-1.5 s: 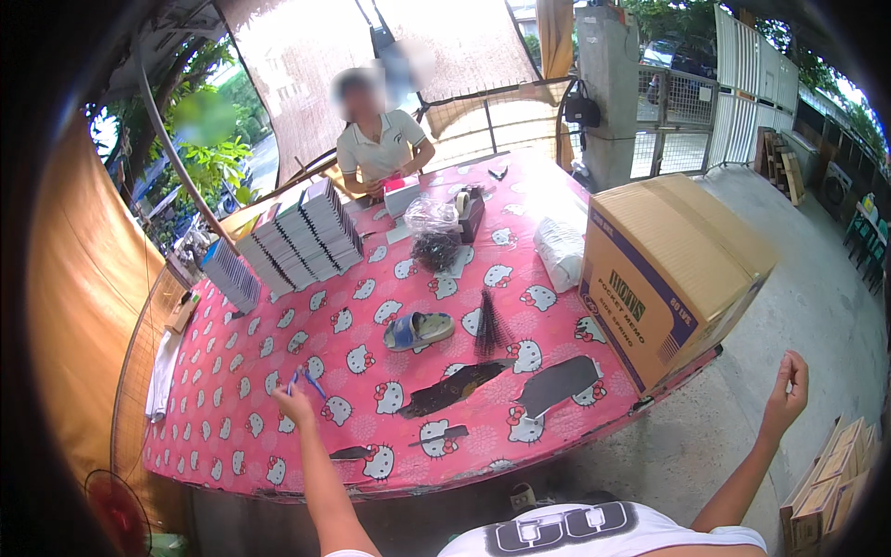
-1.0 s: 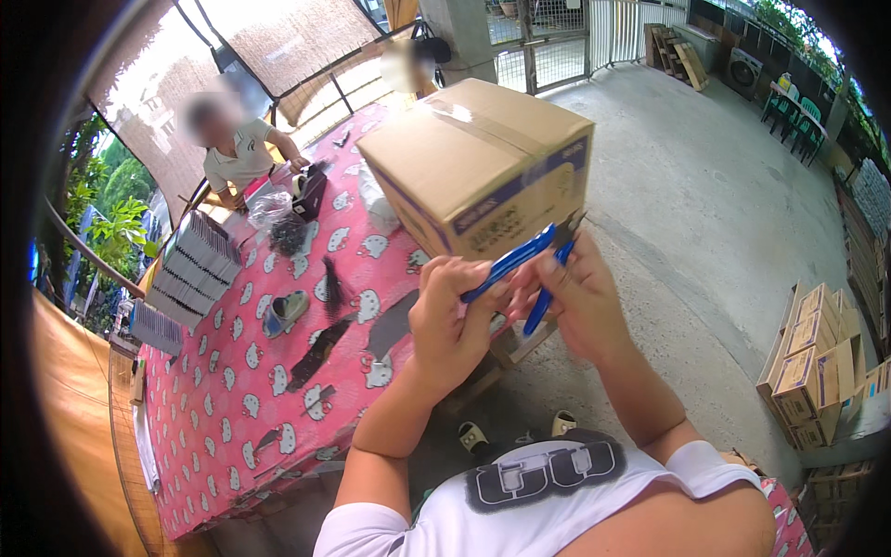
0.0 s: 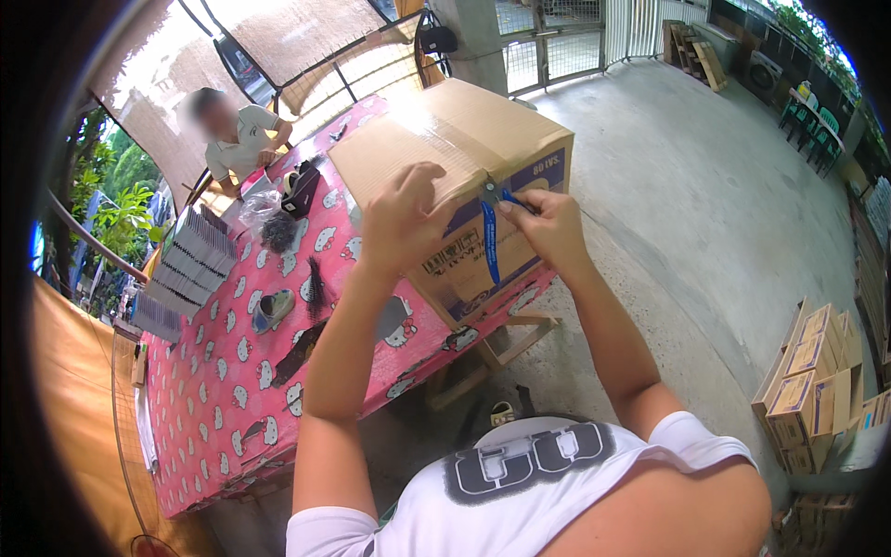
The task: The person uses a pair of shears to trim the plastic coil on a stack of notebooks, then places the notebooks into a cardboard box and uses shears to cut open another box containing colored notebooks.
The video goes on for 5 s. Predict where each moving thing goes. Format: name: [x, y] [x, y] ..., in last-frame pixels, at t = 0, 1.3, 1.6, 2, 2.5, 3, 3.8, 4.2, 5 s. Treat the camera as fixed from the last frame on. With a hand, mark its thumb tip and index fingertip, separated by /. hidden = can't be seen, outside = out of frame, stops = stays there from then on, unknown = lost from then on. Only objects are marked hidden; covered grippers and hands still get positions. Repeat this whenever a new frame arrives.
blue-handled shears: [496, 212] [536, 165] [533, 165] [530, 143] [433, 116] [395, 97] [399, 127] [397, 140] [397, 123]
large cardboard box of notebooks: [466, 195] [466, 195] [466, 195] [466, 195] [466, 195] [442, 194] [420, 244] [427, 226] [429, 177]
left hand: [450, 201]/[438, 170] [439, 197]/[434, 177] [444, 199]/[437, 178] [452, 200]/[444, 176] [419, 218]/[408, 193] [371, 207]/[362, 202] [339, 330]/[323, 330] [312, 317]/[290, 334] [421, 130]/[414, 151]
right hand: [502, 204]/[507, 199] [532, 144]/[535, 135] [527, 148]/[542, 142] [513, 140]/[513, 135] [434, 124]/[429, 119] [390, 106]/[401, 101] [393, 118]/[388, 124] [389, 127]/[386, 134] [389, 119]/[381, 126]

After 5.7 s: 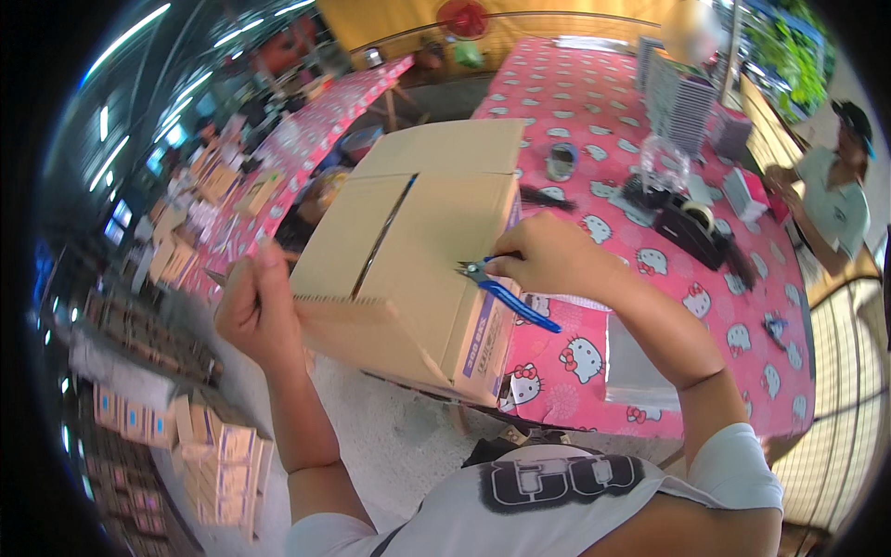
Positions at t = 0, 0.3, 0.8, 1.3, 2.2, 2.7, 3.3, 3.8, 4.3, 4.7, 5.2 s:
blue-handled shears: [498, 285] [480, 260] [374, 271] [625, 294] [534, 177] [445, 188] [428, 193] [429, 179] [401, 165] [402, 161] [468, 116]
large cardboard box of notebooks: [411, 272] [392, 298] [400, 301] [416, 310] [420, 295] [403, 293] stops
clear plastic sheet: hidden hidden hidden [363, 273] [363, 273] [363, 273] [371, 252] [344, 270] [349, 254] [335, 251] [419, 226]
left hand: [264, 242]/[279, 283] [292, 414]/[308, 432] [312, 359]/[331, 377] [337, 320]/[313, 295] [292, 300]/[302, 299] [326, 281]/[321, 268] [381, 292]/[373, 272] [365, 276]/[354, 250] [350, 234]/[333, 208] [309, 199]/[309, 178] [278, 128]/[268, 102]
right hand: [498, 273]/[505, 265] [484, 250]/[464, 239] [359, 266]/[364, 251] [594, 284]/[620, 272] [515, 163]/[529, 164] [432, 186]/[440, 175] [429, 188]/[435, 180] [427, 178]/[432, 171] [391, 162]/[394, 156] [391, 154]/[395, 152] [481, 71]/[469, 77]

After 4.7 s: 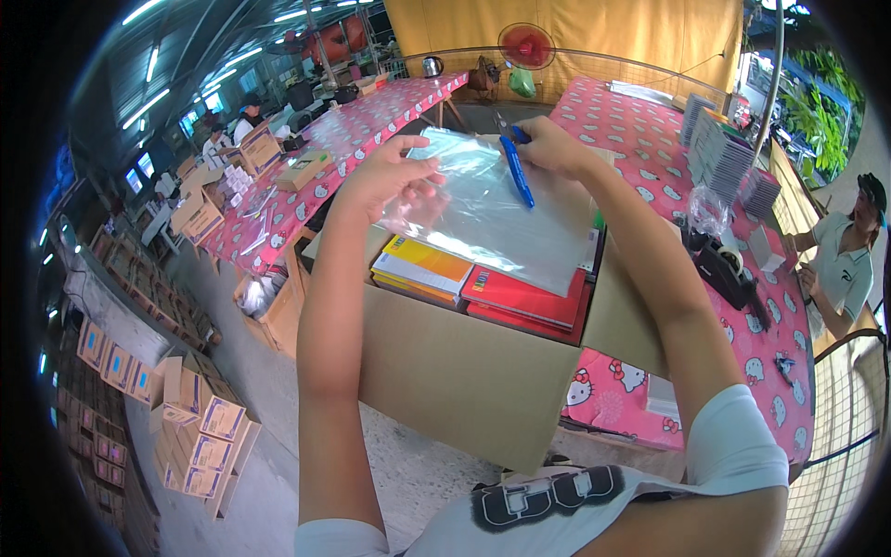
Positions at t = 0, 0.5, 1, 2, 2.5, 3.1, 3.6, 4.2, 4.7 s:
blue-handled shears: [514, 157] [600, 128] [765, 345] [707, 367] [504, 509] [399, 487] [326, 383] [326, 281] [396, 253]
clear plastic sheet: [490, 206] [589, 199] [726, 344] [691, 386] [689, 387] [689, 387] hidden hidden hidden
left hand: [434, 163]/[429, 147] [431, 86]/[419, 60] [425, 227]/[418, 185] outside outside outside/[325, 529] [255, 367]/[267, 349] [278, 245]/[295, 238] [357, 204]/[375, 206]
right hand: [507, 148]/[507, 149] [624, 101]/[612, 103] [762, 349]/[762, 344] [695, 359]/[684, 353] [498, 495]/[489, 487] [412, 476]/[404, 469] [345, 388]/[339, 379] [347, 293]/[352, 285] [420, 276]/[429, 270]

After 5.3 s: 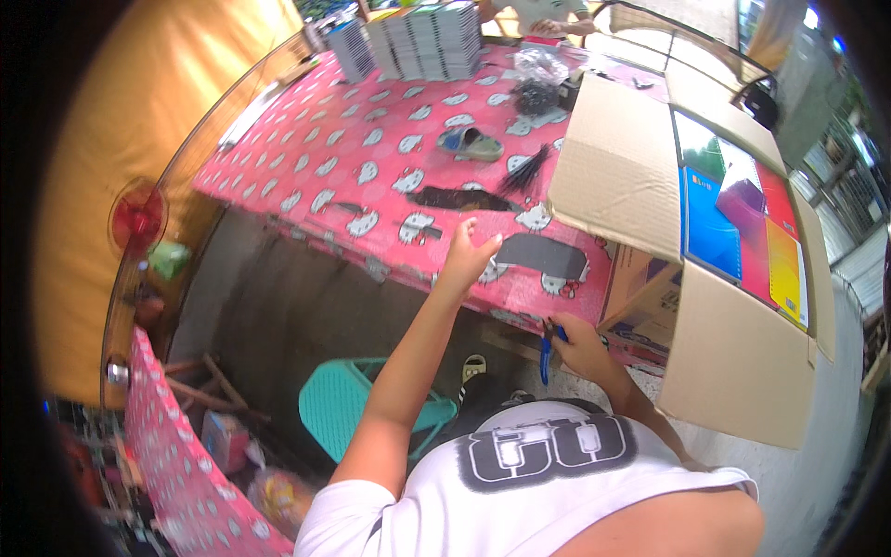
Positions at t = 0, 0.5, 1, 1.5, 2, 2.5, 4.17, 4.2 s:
blue-handled shears: [548, 344] [540, 273] [548, 290] [490, 209] [482, 227] stops
bundle of black plastic coils: [523, 173] [552, 167] [595, 211] [584, 221] [595, 215] hidden hidden hidden
left hand: [498, 236]/[473, 219] [551, 197]/[556, 174] [611, 245]/[599, 224] [512, 185]/[514, 188] [508, 214]/[510, 209] [507, 157]/[513, 153] [758, 315]/[769, 288] [757, 314]/[767, 288]
right hand: [549, 335]/[546, 322] [559, 297]/[559, 277] [565, 314]/[574, 299] [496, 231]/[513, 225] [571, 225]/[624, 224] [577, 241]/[620, 234] [787, 283]/[805, 285] [786, 286]/[802, 287]

